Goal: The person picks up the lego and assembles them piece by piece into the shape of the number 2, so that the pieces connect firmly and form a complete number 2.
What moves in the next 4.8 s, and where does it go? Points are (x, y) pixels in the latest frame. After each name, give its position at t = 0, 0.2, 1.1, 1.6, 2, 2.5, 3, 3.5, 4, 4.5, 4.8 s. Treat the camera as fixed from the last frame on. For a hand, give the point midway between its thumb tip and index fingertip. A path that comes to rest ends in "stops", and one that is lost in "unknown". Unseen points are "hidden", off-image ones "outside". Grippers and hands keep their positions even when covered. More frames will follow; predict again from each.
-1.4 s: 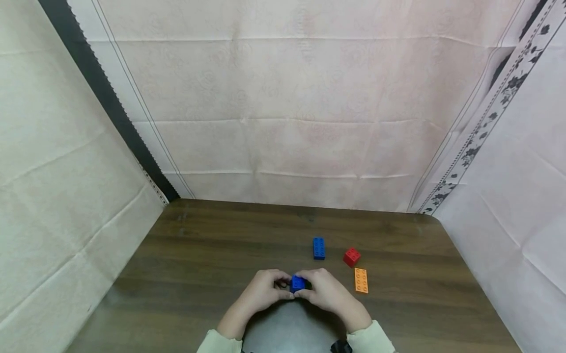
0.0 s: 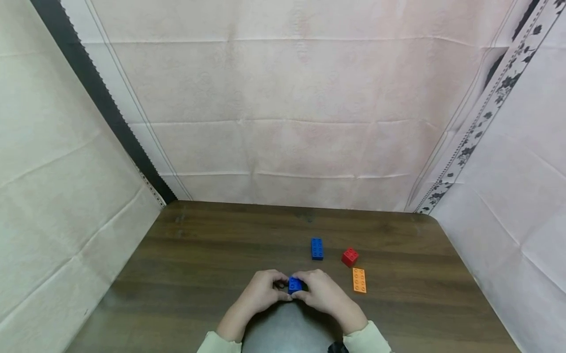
right hand: (288, 288) (288, 288) (288, 288) (287, 288) (287, 289) (288, 289) (288, 289) (289, 289) (301, 271) (325, 251) (312, 261)

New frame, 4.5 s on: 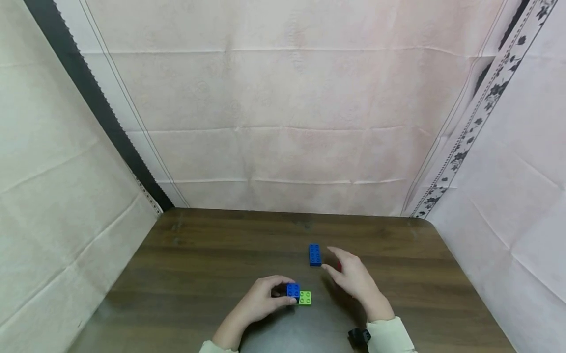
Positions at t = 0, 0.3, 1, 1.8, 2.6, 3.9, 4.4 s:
long blue lego brick: (314, 255) (314, 252) (315, 265) (314, 270) (300, 286) stops
right hand: (323, 257) (309, 267) (315, 275) (310, 270) (292, 285) (291, 289) (290, 290)

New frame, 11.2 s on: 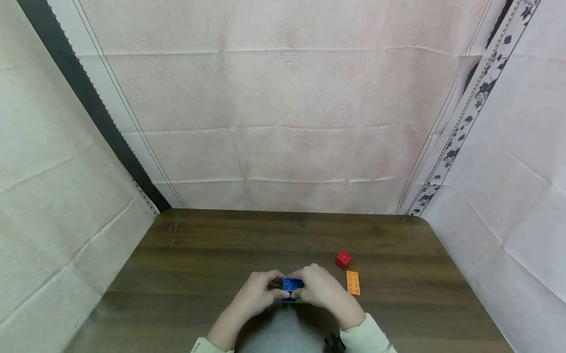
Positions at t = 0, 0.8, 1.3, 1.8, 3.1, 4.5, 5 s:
right hand: (286, 289) (286, 289) (286, 288) (285, 287) (285, 287) (292, 288) (306, 277)

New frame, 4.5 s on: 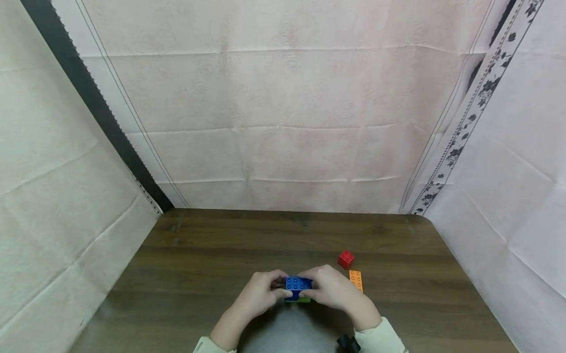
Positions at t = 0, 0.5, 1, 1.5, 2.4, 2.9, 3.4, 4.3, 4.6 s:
square red lego brick: (346, 259) (346, 259) (342, 259) (343, 257) (339, 258) (336, 260) (333, 261) (311, 273) (309, 275)
right hand: (295, 287) (308, 276) (334, 255) (337, 258) (333, 260) (328, 261) (323, 261) (300, 274) (298, 277)

